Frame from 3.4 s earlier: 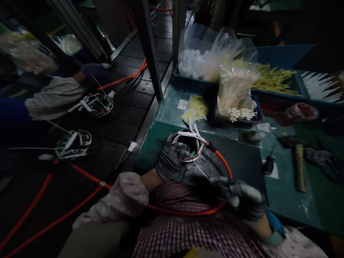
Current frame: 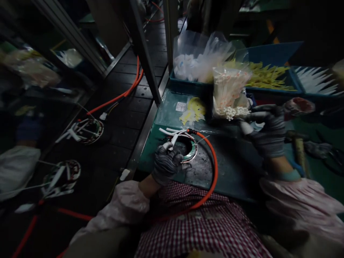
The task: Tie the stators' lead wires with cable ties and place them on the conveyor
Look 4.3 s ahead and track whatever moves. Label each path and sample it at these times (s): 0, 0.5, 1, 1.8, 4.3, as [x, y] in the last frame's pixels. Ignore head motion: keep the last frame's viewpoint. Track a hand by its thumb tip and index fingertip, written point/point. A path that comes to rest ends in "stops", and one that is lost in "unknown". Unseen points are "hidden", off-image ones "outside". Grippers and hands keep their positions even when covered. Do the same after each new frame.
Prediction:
stator with white leads and orange cable: [183, 147] [185, 148] [185, 147] [181, 149] [189, 160]
white cable tie: [205, 142] [206, 139] [205, 139] [207, 138] [214, 171]
white cable tie: [245, 119] [193, 161] [188, 171] [184, 164] [191, 190]
left hand: [189, 161]/[180, 158] [186, 164]/[180, 158] [184, 164]/[182, 158] [183, 163]/[179, 159] [187, 170]/[185, 144]
right hand: [243, 121]/[250, 119] [216, 158]/[223, 162] [193, 180]/[187, 176] [188, 155]/[188, 153] [197, 183]/[195, 172]

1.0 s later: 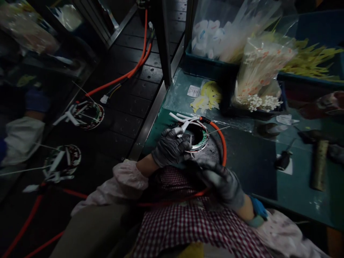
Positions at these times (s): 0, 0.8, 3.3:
stator with white leads and orange cable: [194, 135] [191, 137] [197, 150]
white cable tie: [218, 130] [222, 128] [224, 163]
white cable tie: [195, 161] [192, 153] [196, 179]
left hand: [190, 153]/[189, 147] [190, 151]/[186, 147] [196, 160]/[196, 133]
right hand: [199, 170]/[193, 165] [198, 144]/[198, 142] [203, 172]/[201, 162]

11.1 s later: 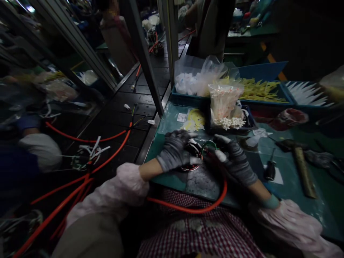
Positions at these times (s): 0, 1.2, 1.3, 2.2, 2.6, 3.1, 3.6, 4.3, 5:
stator with white leads and orange cable: [191, 156] [188, 155] [187, 156] [190, 157] [187, 156] [187, 155] [193, 168] [196, 167] [202, 172]
left hand: [197, 160]/[195, 140] [195, 169]/[199, 159] [180, 125]/[179, 127] unknown
right hand: [216, 151]/[216, 137] [217, 143]/[212, 139] [208, 144]/[206, 133] [217, 140]/[208, 140] [206, 150]/[203, 149] [181, 166]/[178, 161] [191, 184]/[184, 178] [201, 177]/[195, 169] [204, 177]/[204, 161]

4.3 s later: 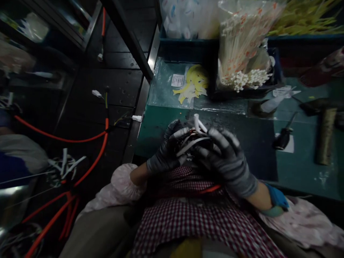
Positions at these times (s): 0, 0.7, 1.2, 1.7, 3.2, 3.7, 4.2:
stator with white leads and orange cable: [194, 143] [201, 147] [213, 140] [192, 132] [188, 127] [190, 127] [185, 127]
white cable tie: hidden hidden hidden hidden [205, 149] [198, 147] [190, 143]
left hand: [189, 156]/[189, 131] [203, 159]/[190, 135] [206, 152]/[214, 126] [194, 147]/[190, 113] [190, 141]/[189, 137] [193, 143]/[190, 137] [193, 142]/[191, 138]
right hand: [199, 152]/[192, 145] [203, 150]/[204, 134] [214, 151]/[211, 148] [199, 141]/[191, 134] [244, 137]/[242, 136] [205, 163]/[197, 154] [189, 126]/[186, 127]

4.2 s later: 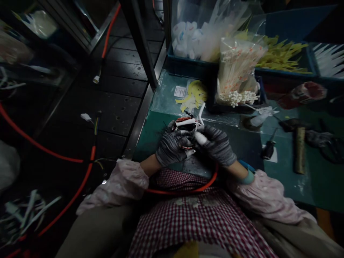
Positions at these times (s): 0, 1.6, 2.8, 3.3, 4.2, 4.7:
white cable tie: [191, 148] [199, 145] [215, 124] stops
white cable tie: hidden hidden [210, 147] [202, 157] [196, 152] [191, 152]
right hand: [192, 132]/[188, 133] [189, 126]/[188, 115] [230, 145]/[228, 142] [221, 176]/[214, 168] [195, 138]/[189, 137] [191, 149]/[187, 145]

